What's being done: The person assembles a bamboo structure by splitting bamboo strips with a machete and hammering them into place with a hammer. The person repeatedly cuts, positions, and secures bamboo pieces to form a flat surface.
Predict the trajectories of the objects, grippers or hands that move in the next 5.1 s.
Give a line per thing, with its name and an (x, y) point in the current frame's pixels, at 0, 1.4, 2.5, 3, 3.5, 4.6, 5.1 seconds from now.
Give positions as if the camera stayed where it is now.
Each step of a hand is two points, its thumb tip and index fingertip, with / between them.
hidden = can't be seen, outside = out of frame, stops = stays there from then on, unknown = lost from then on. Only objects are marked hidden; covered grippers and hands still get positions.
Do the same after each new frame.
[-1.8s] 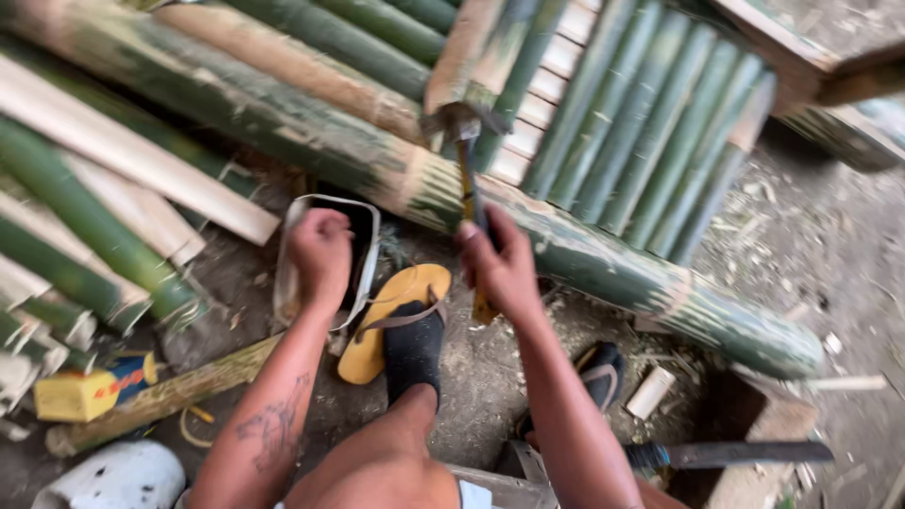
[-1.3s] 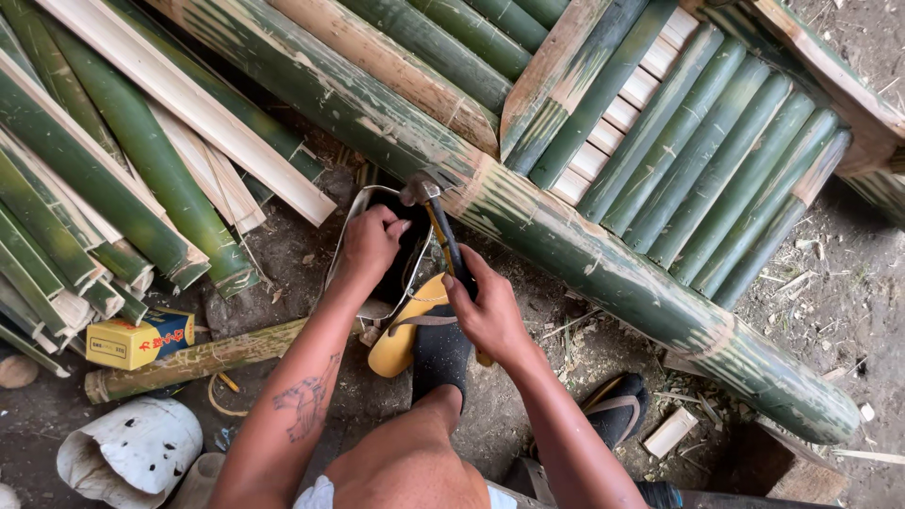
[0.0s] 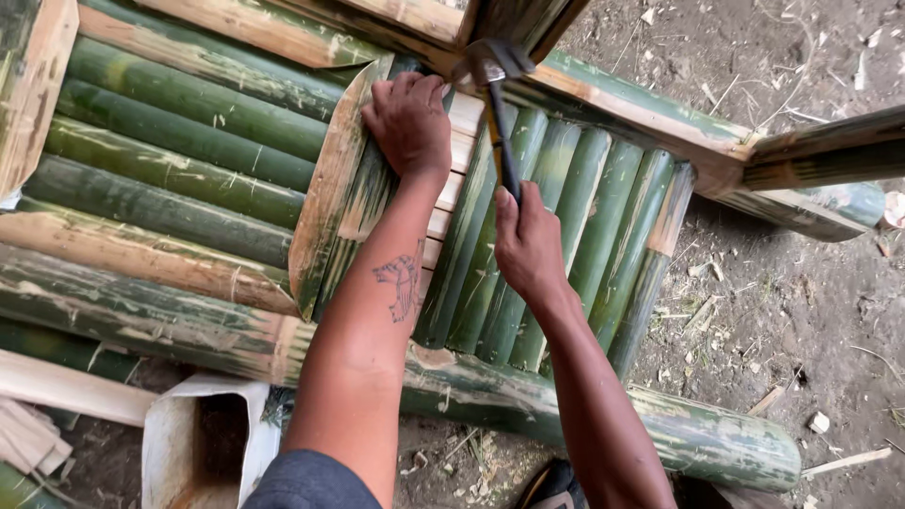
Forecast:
claw hammer with yellow and black handle: (502, 134) (518, 145) (299, 497) outside (290, 465) (431, 336) (411, 341)
left hand: (439, 90)/(437, 89) (449, 163)/(446, 129) (280, 403)/(282, 378) (284, 381)/(283, 385) (254, 388)/(255, 383) (403, 279)/(397, 277) (402, 278)/(395, 277)
right hand: (505, 197)/(511, 207) (521, 187)/(527, 191) (375, 422)/(378, 439) (314, 471)/(333, 480) (373, 432)/(390, 438) (461, 381)/(462, 398) (455, 365)/(465, 381)

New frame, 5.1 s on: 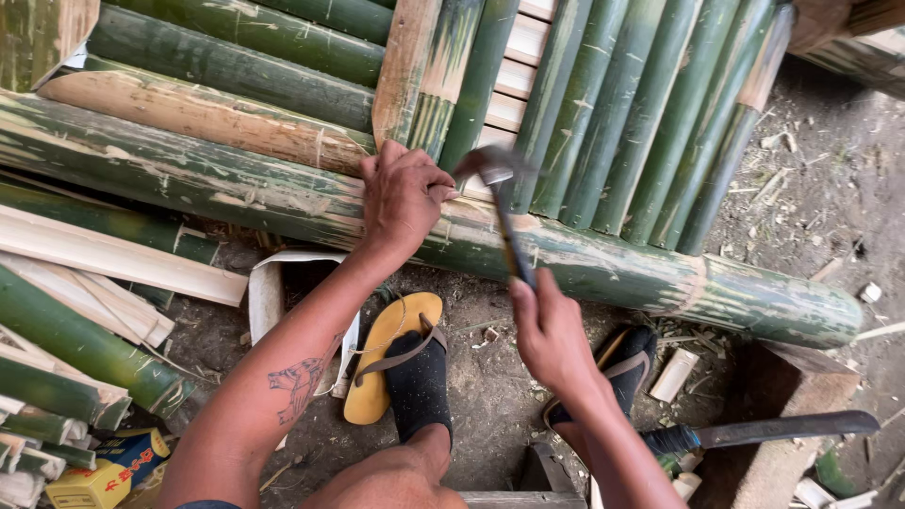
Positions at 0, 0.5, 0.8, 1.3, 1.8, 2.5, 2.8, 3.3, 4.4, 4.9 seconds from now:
claw hammer with yellow and black handle: (509, 233) (508, 201) (491, 205) (562, 157) (496, 215) (586, 181) (645, 197) stops
left hand: (454, 191)/(446, 190) (438, 197)/(430, 198) (434, 196)/(425, 196) (430, 150)/(424, 138) (455, 134)/(455, 66) (470, 147)/(446, 79) (408, 91)/(396, 44) (165, 227)/(122, 219) (20, 364)/outside (194, 420)/(157, 430)
right hand: (522, 277)/(528, 295) (530, 263)/(532, 206) (527, 263)/(521, 209) (561, 240)/(560, 183) (531, 252)/(520, 207) (576, 239)/(596, 207) (466, 212)/(464, 179) (209, 299)/(192, 282) (209, 422)/(204, 402) (268, 367)/(216, 318)

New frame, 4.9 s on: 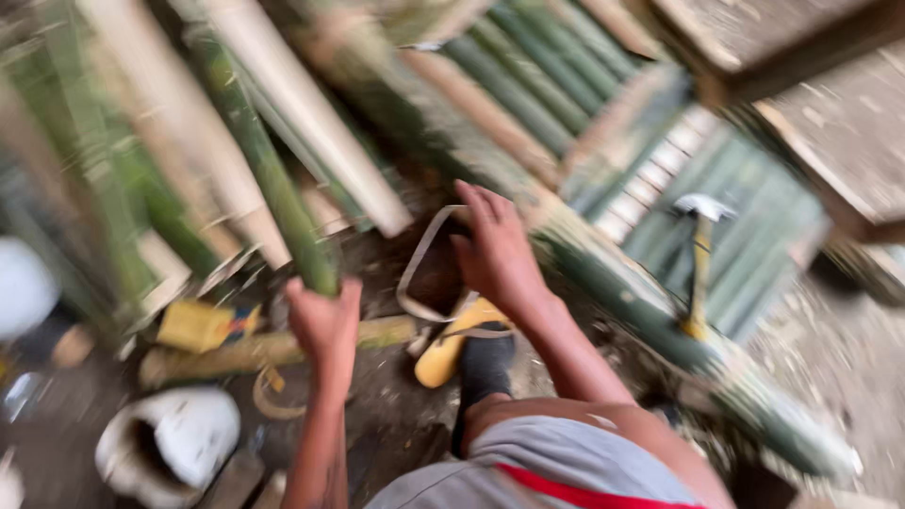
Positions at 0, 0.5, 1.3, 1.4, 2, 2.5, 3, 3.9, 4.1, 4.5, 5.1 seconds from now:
green bamboo strip: (266, 163) (596, 216) (675, 206) (673, 206) (603, 112) (289, 179) (269, 210) hidden hidden hidden hidden
green bamboo strip: hidden hidden hidden hidden hidden hidden hidden (228, 193) (558, 214) (677, 210) (673, 232)
left hand: (350, 283)/(313, 283) (503, 155)/(511, 106) (690, 189)/(693, 146) (689, 181)/(692, 140) (622, 115)/(582, 62) (302, 195)/(260, 180) (275, 279)/(257, 287) (303, 257)/(264, 255) (456, 276)/(446, 250) (616, 198)/(612, 144) (673, 221)/(679, 170)
right hand: (461, 244)/(465, 185) (651, 314)/(676, 295) (618, 293)/(666, 265) (620, 288)/(664, 259) (594, 239)/(618, 214) (447, 346)/(434, 310) (403, 371)/(395, 349) (441, 317)/(433, 280) (574, 285)/(591, 212) (638, 312)/(688, 285) (630, 320)/(661, 301)

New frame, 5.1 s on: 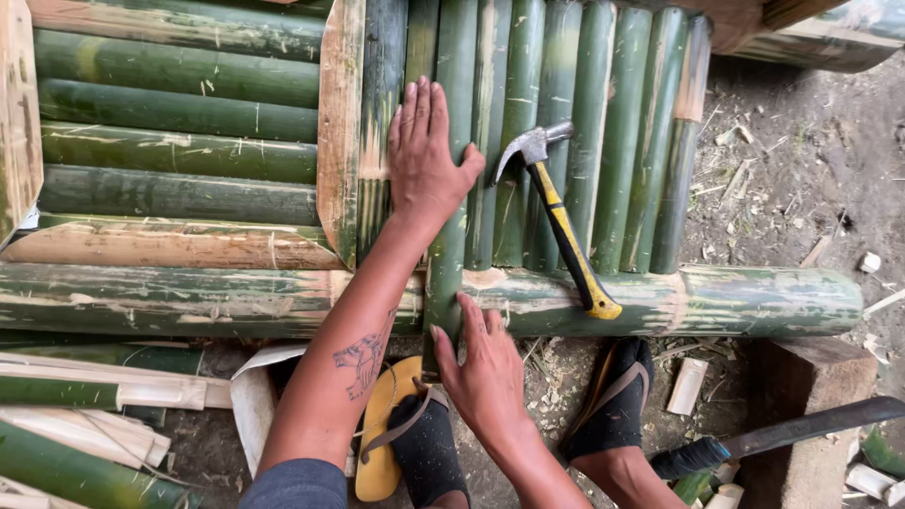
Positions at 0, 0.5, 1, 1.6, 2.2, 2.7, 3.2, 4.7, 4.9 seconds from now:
machete with dark wrapped handle: (785, 433) (785, 433) (785, 433) (785, 433) (785, 433) (748, 446) (836, 498) (803, 454) (808, 497)
green bamboo strip: (451, 177) (459, 182) (467, 178) (473, 183) (560, 179) (784, 426) (762, 449) (737, 460) (745, 480)
left hand: (466, 144)/(431, 80) (481, 128)/(453, 63) (449, 243)/(490, 196) (440, 247)/(489, 194) (628, 335)/(619, 252) (764, 441)/(700, 391) (738, 447)/(683, 438) (682, 456)/(690, 445) (676, 459)/(691, 449)
right hand: (436, 327)/(466, 280) (444, 306)/(473, 263) (446, 307)/(477, 268) (449, 311)/(481, 273) (691, 395)/(689, 335) (675, 467)/(703, 492) outside (732, 504)/outside outside

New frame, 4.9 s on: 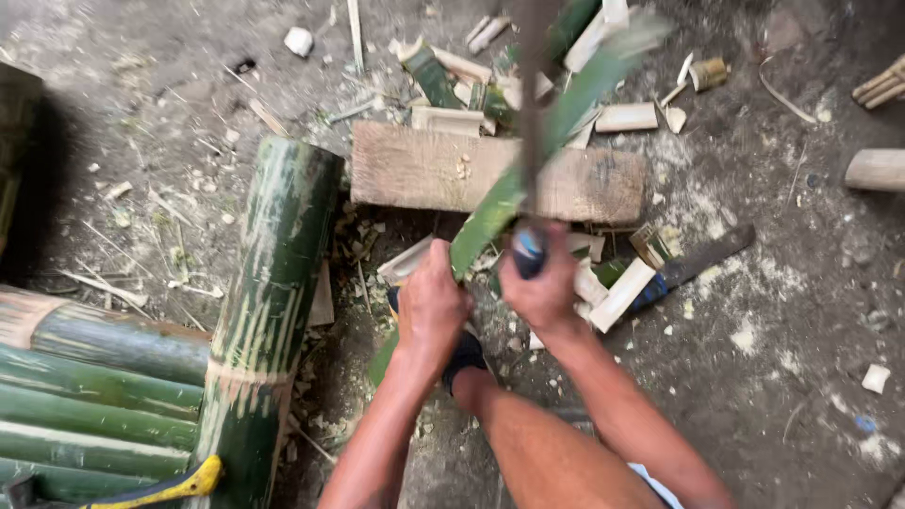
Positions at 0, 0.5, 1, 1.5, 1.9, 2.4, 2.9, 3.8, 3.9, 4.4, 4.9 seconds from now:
machete with dark wrapped handle: (532, 127) (519, 152) (467, 120) (445, 149) (389, 118) stops
green bamboo strip: (502, 198) (480, 209) (449, 235) (336, 318) (109, 505) outside outside outside stops
left hand: (451, 286)/(442, 268) (453, 268)/(444, 258) (446, 267)/(436, 234) (378, 304)/(347, 272) (100, 505)/(90, 484) outside outside outside outside outside outside
right hand: (502, 248)/(515, 231) (494, 225)/(509, 208) (483, 237)/(497, 210) (462, 251)/(494, 219) outside/(142, 492) outside outside outside outside stops

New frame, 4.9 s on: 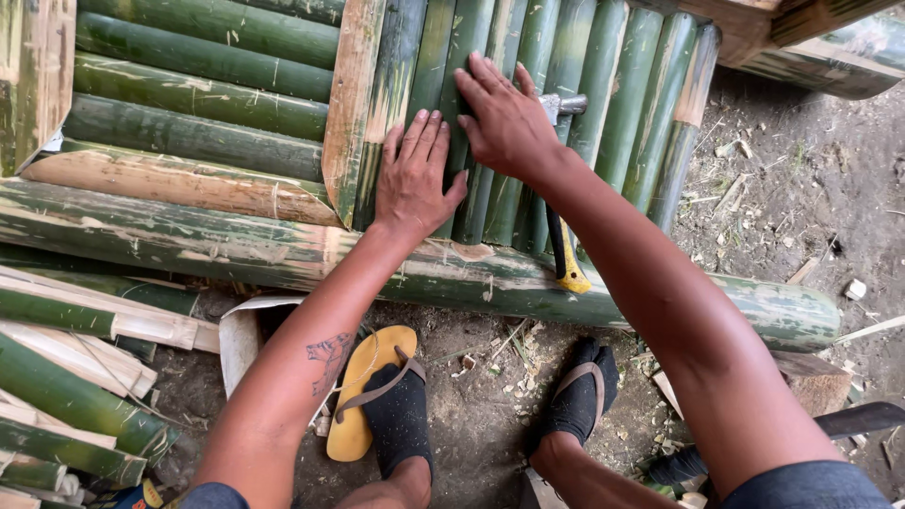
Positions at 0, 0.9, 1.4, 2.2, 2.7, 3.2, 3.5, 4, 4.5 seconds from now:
machete with dark wrapped handle: (841, 423) (841, 423) outside outside outside outside outside outside outside
green bamboo strip: (458, 113) (447, 90) (745, 436) (698, 482) (688, 473) (691, 473) (694, 486) (698, 485) (686, 477)
left hand: (462, 176)/(442, 123) (455, 91)/(433, 20) (745, 447)/(739, 427) (704, 495)/(691, 481) (692, 488)/(683, 474) (694, 487)/(679, 474) (700, 496)/(691, 478) (702, 498)/(691, 483) (692, 491)/(680, 471)
right hand: (463, 119)/(464, 67) (664, 312)/(704, 284) (708, 482)/outside outside outside outside outside outside outside

